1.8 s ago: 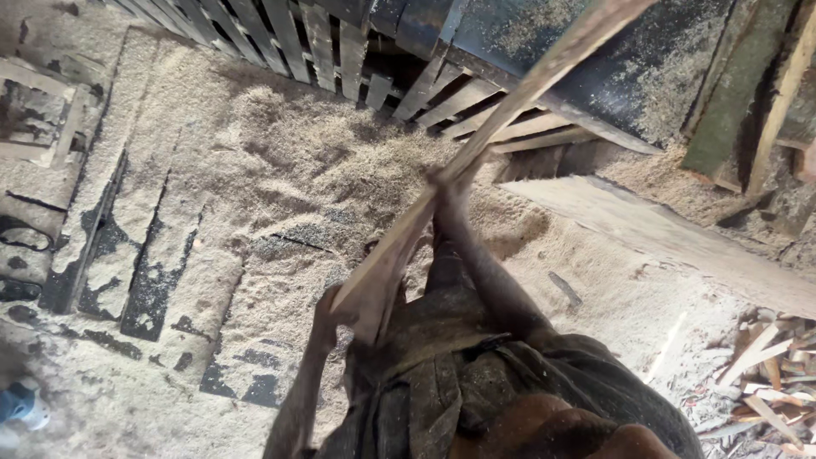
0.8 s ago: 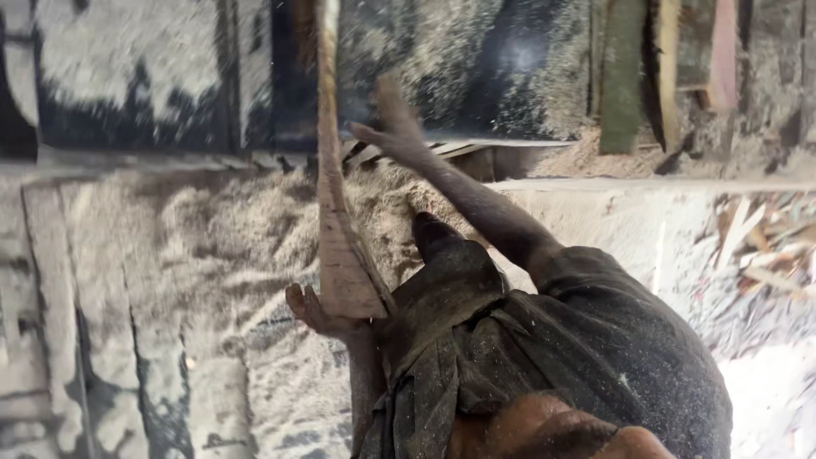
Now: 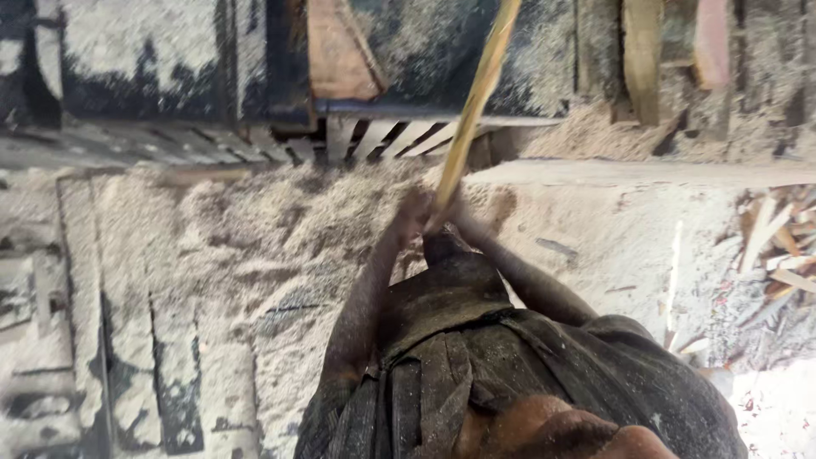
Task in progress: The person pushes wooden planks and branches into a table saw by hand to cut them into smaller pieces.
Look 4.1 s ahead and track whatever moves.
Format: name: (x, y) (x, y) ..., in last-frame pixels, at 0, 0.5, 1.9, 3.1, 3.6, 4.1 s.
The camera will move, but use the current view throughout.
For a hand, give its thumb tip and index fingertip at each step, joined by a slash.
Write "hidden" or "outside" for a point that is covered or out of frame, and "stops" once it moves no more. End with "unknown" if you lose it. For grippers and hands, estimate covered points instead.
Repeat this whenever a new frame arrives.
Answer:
green-barked slab with yellow edge: (478, 102) (362, 196) (176, 138) (320, 94) (311, 18) (300, 33)
brown slab with dark bark: (641, 57) (641, 57) (641, 57) (641, 57) (642, 27) (453, 78)
left hand: (441, 199)/(432, 173) (313, 396)/(299, 347) (158, 242)/(148, 251) (316, 195)/(303, 180) (311, 88)/(274, 62) (429, 194)/(416, 173)
right hand: (429, 202)/(453, 157) (355, 205)/(378, 151) (230, 47)/(241, 27) (330, 37)/(333, 26) (601, 46)/(641, 18) (424, 184)/(424, 167)

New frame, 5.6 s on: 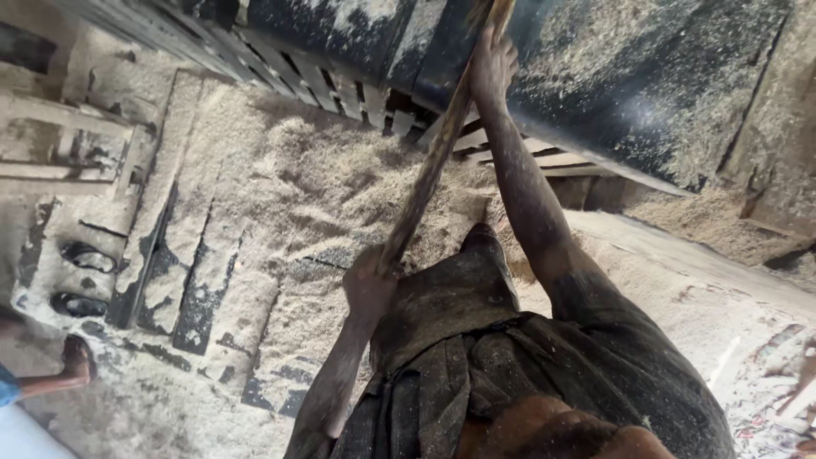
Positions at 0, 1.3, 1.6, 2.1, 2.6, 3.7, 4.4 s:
brown slab with dark bark: (446, 134) outside hidden hidden hidden hidden hidden
thin pale yellow plank: hidden (719, 102) (536, 138) (452, 67) outside outside hidden
pinkish-orange plank: outside outside outside hidden hidden (676, 124) (395, 204)
left hand: (386, 260)/(383, 244) (518, 139)/(492, 95) (460, 271)/(462, 211) (420, 186)/(411, 147) (449, 53)/(445, 46) (530, 184)/(516, 160) (325, 336)/(354, 364)
right hand: (480, 44)/(488, 21) (661, 147)/(654, 133) (476, 223)/(505, 187) (418, 115)/(460, 66) (448, 5)/outside (487, 215)/(520, 174) (378, 211)/(426, 167)

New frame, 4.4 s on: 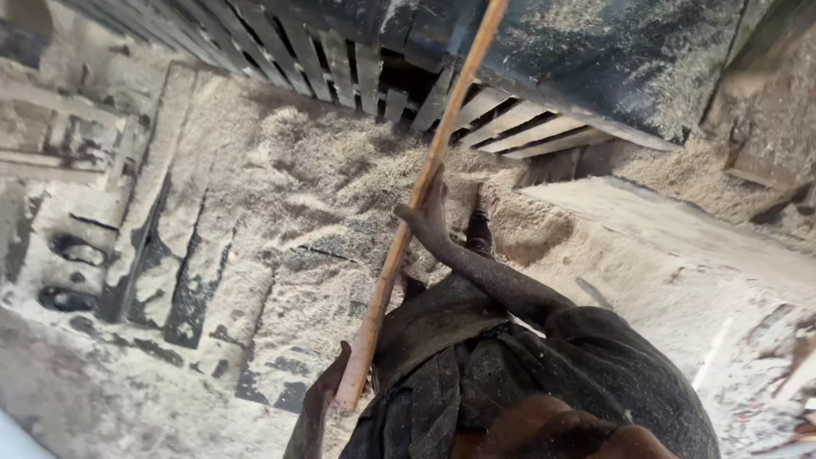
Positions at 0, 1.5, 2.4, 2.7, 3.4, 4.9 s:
pinkish-orange plank: (421, 198) outside hidden hidden hidden hidden
dark mossy bark slab: (771, 38) (758, 73) (646, 115) (545, 148) (388, 137) (445, 26)
left hand: (349, 334)/(378, 361) outside (511, 196)/(508, 180) (459, 246)/(465, 237) (313, 226)/(305, 223) (426, 144)/(403, 105)
right hand: (400, 207)/(444, 163) (684, 103)/(799, 90) (546, 192)/(556, 182) (538, 183)/(559, 173) (430, 74)/(479, 44) (418, 56)/(463, 35)

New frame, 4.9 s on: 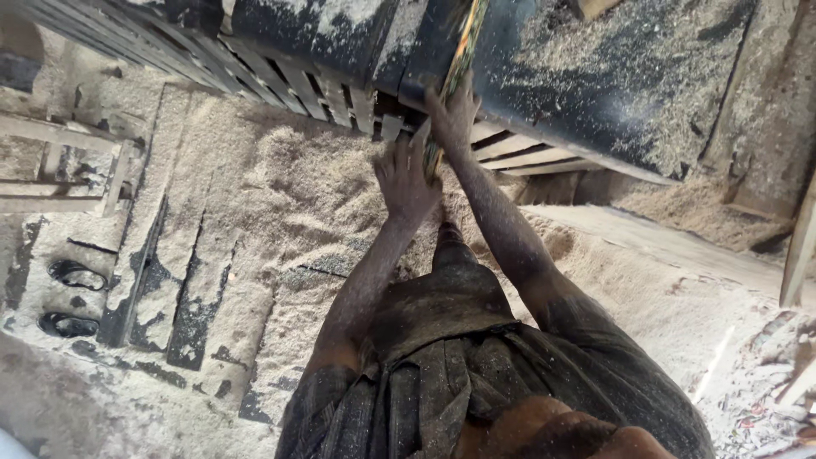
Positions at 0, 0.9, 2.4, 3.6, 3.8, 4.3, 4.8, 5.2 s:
dark mossy bark slab: (459, 70) (460, 7) hidden hidden hidden hidden hidden hidden
rough bark slab with yellow edge: hidden (614, 22) outside hidden hidden hidden hidden hidden
golden-brown plank: (593, 8) (593, 8) (593, 8) (481, 139) (441, 155) (421, 132) (438, 69) (457, 13)
left hand: (439, 176)/(415, 140) (482, 71)/(453, 24) (464, 76)/(430, 32) (424, 229)/(424, 232) (391, 255)/(412, 276) (406, 283)/(380, 236) (407, 180)/(398, 156) (444, 72)/(435, 46)
right hand: (429, 91)/(471, 68) (560, 61)/(606, 26) outside (440, 224)/(480, 191) (396, 222)/(442, 184) (378, 203)/(430, 155) (405, 105)/(459, 65) (441, 6)/outside

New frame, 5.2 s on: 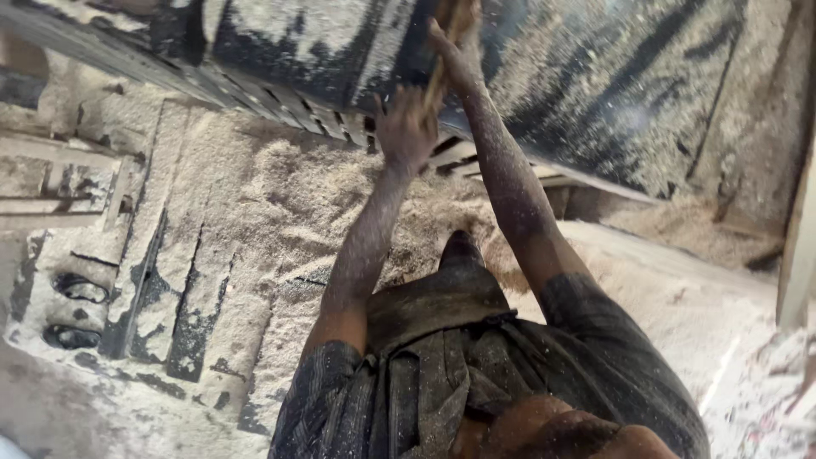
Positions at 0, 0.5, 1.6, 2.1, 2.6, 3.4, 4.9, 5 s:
golden-brown plank: (446, 51) outside hidden hidden hidden hidden hidden hidden
long pale slab with lichen-spotted bark: (799, 229) (812, 183) (335, 231) (222, 158) (254, 163) (362, 179) (366, 13) (366, 13)
narrow orange-brown plank: hidden hidden hidden hidden hidden hidden (648, 112) (620, 118)
left hand: (438, 107)/(427, 81) outside (236, 347)/(211, 334) (121, 279)/(81, 263) (228, 242)/(196, 238) (365, 306)/(355, 281) (455, 181)/(450, 152) (459, 191)/(458, 171)
right hand: (430, 37)/(475, 8) (753, 174)/(814, 181) (385, 176)/(428, 140) (284, 109)/(346, 79) (323, 58)/(342, 28) (377, 127)/(417, 103) (590, 165)/(587, 166) (559, 180)/(565, 177)

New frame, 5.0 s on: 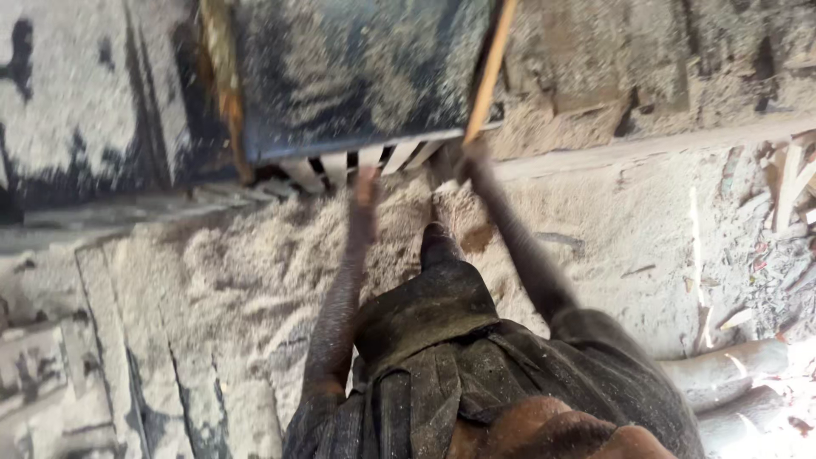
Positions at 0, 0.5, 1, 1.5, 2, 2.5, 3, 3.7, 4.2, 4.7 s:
narrow orange-brown plank: (491, 70) (335, 191) (261, 126) (236, 50) outside hidden hidden hidden hidden hidden
pale plank with yellow edge: hidden (518, 1) (518, 1) (518, 1) outside (340, 118) (228, 190) (159, 147) (161, 46) outside
dark brown slab with pale cut end: hidden hidden hidden hidden hidden outside outside outside outside (521, 6)
left hand: (378, 186)/(371, 170) (337, 284)/(362, 290) (298, 241)/(265, 223) (258, 96)/(213, 68) (234, 42)/(175, 35) (359, 215)/(353, 202) (323, 332)/(296, 297) (272, 253)/(242, 235) (238, 108)/(191, 84) (228, 85)/(193, 77)
right hand: (466, 144)/(472, 139) (329, 255)/(341, 198) (251, 178)/(275, 120) (310, 64)/(330, 16) (560, 33)/outside (356, 228)/(370, 185) (259, 239)/(278, 170) (230, 135)/(250, 86) (293, 102)/(301, 61) (547, 4)/outside

